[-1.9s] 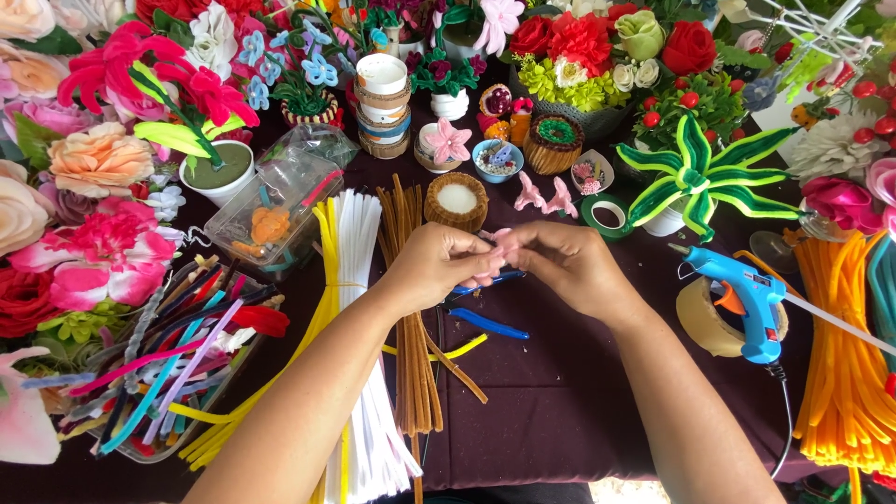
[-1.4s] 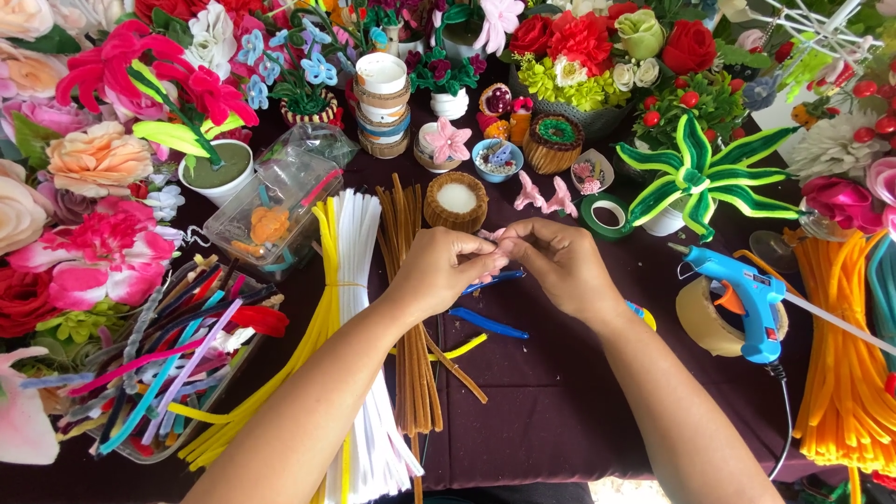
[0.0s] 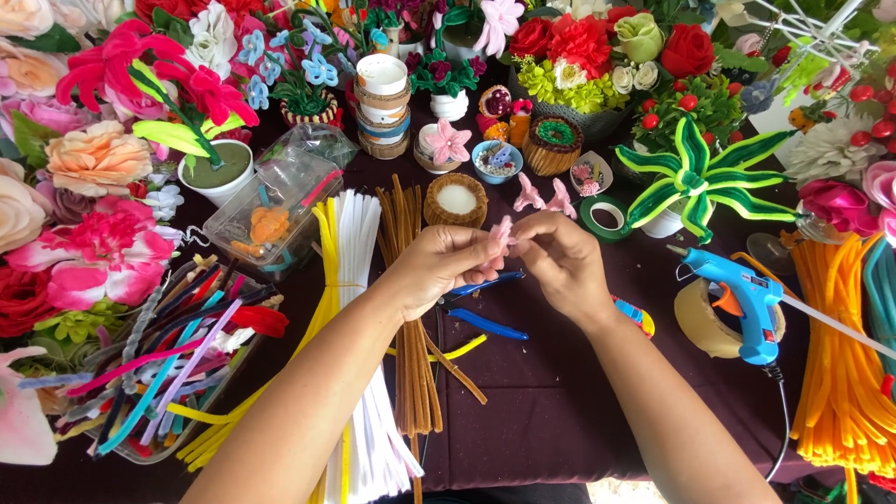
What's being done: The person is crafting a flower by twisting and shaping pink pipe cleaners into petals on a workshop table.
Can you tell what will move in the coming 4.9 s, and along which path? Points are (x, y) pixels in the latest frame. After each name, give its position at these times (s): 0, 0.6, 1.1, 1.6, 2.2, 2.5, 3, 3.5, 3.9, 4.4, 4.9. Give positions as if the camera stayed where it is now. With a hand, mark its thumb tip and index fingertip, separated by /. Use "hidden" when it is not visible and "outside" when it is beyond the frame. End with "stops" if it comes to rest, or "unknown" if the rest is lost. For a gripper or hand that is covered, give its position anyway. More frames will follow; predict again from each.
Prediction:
pink pipe cleaner petal: (501, 235) (499, 240) (495, 272) (497, 279) (522, 297) (524, 277) (510, 230) (505, 235) (510, 259) (502, 274) (499, 254)
left hand: (500, 245)/(508, 249) (496, 251)/(503, 258) (500, 283)/(499, 287) (503, 290)/(503, 290) (508, 297)/(488, 312) (512, 276)/(508, 290) (505, 245)/(511, 240) (501, 251)/(508, 256) (502, 269)/(508, 279) (507, 288)/(509, 289) (495, 267)/(496, 277)
right hand: (516, 241)/(517, 239) (514, 247)/(505, 252) (503, 270)/(501, 279) (505, 276)/(500, 276) (512, 294)/(509, 294) (519, 278)/(509, 273) (514, 236)/(515, 233) (514, 242)/(513, 238) (518, 263)/(524, 252) (507, 273)/(506, 269) (499, 258)/(493, 254)

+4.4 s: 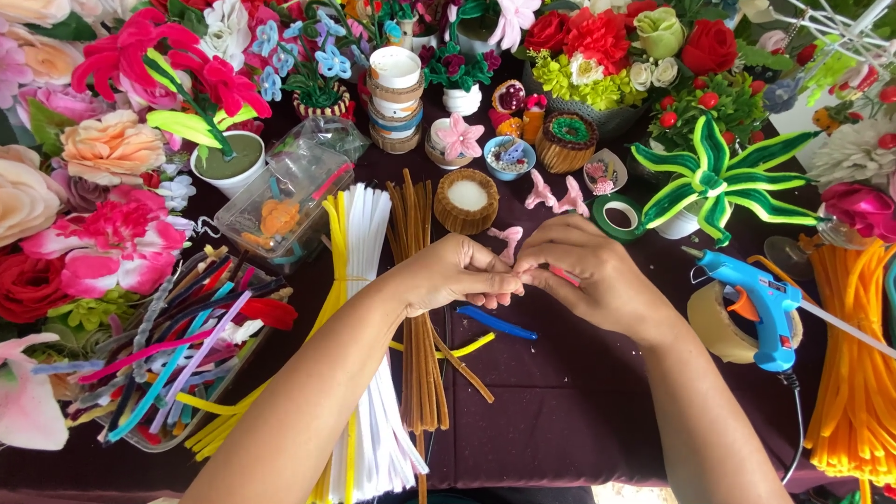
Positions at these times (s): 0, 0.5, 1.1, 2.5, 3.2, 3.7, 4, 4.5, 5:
pink pipe cleaner petal: (514, 273) (511, 252) (510, 249) (507, 235) (507, 214) (511, 231) (510, 238) (516, 236) (518, 231)
left hand: (518, 286)/(520, 287) (506, 265)/(506, 275) (514, 268)/(516, 268) (504, 225)/(508, 222) (506, 217)/(507, 225) (514, 232)/(520, 239) (514, 241)/(520, 244) (519, 240)/(525, 245) (513, 235)/(519, 234)
right hand: (519, 272)/(518, 268) (510, 256)/(504, 252) (515, 252)/(518, 251) (521, 239)/(515, 238) (505, 236)/(504, 233) (536, 225)/(515, 211) (525, 228)/(519, 221) (537, 224)/(531, 227) (532, 222)/(522, 232)

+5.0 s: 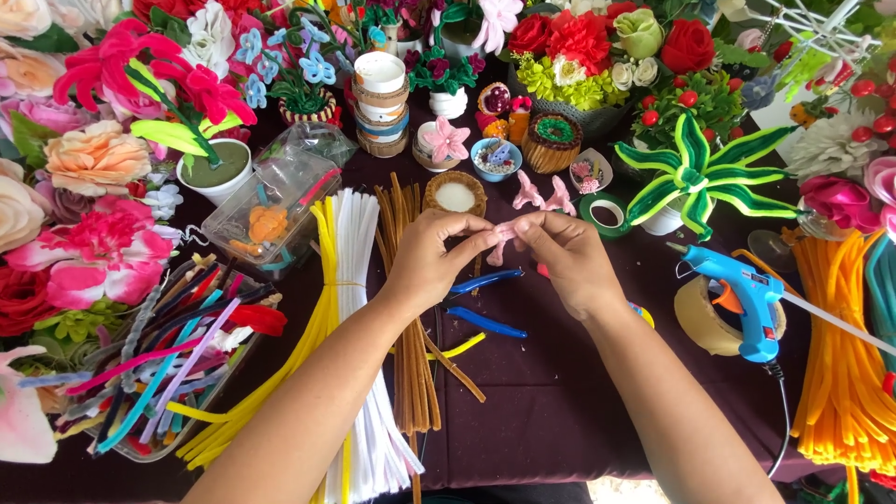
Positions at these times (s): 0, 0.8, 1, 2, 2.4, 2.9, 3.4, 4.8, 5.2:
pink pipe cleaner petal: (505, 231) (516, 235) (520, 237) (517, 233) (515, 235) (519, 233) (509, 240) (506, 246) (484, 208)
left hand: (500, 234)/(506, 234) (503, 237)/(504, 240) (509, 240)/(508, 244) (509, 236)/(509, 239) (508, 242)/(506, 245) (514, 260)/(506, 244) (506, 250)/(498, 252) (510, 256)/(502, 253) (496, 222)/(496, 215)
right hand: (519, 221)/(510, 232) (531, 220)/(529, 236) (530, 218)/(528, 237) (532, 217)/(525, 232) (530, 221)/(524, 234) (536, 214)/(531, 230) (525, 224)/(522, 241) (512, 228)/(509, 243) (496, 233)/(488, 216)

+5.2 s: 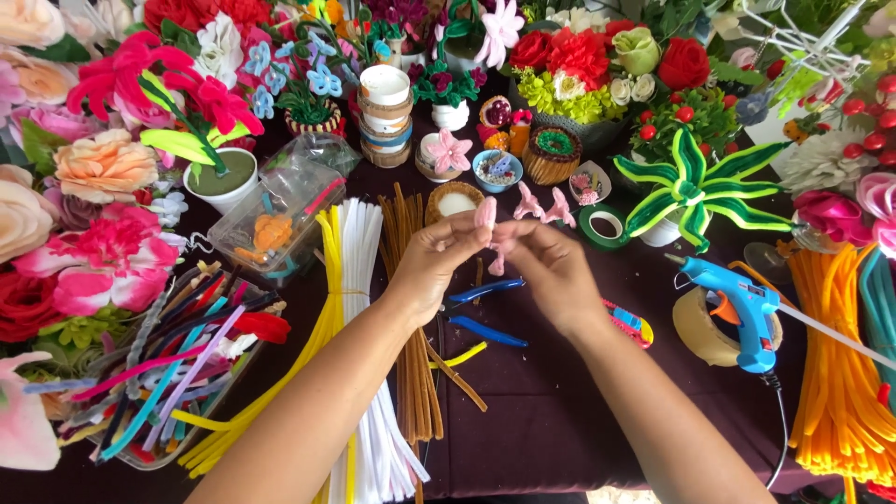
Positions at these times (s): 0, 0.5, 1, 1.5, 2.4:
left hand: (498, 232)/(498, 225) (492, 210)/(495, 221) (482, 204)/(486, 216) (478, 208)/(484, 226) (496, 239)/(492, 240)
right hand: (498, 243)/(490, 226) (484, 238)/(483, 234) (479, 228)/(479, 229) (479, 236)/(480, 240) (487, 223)/(484, 231)

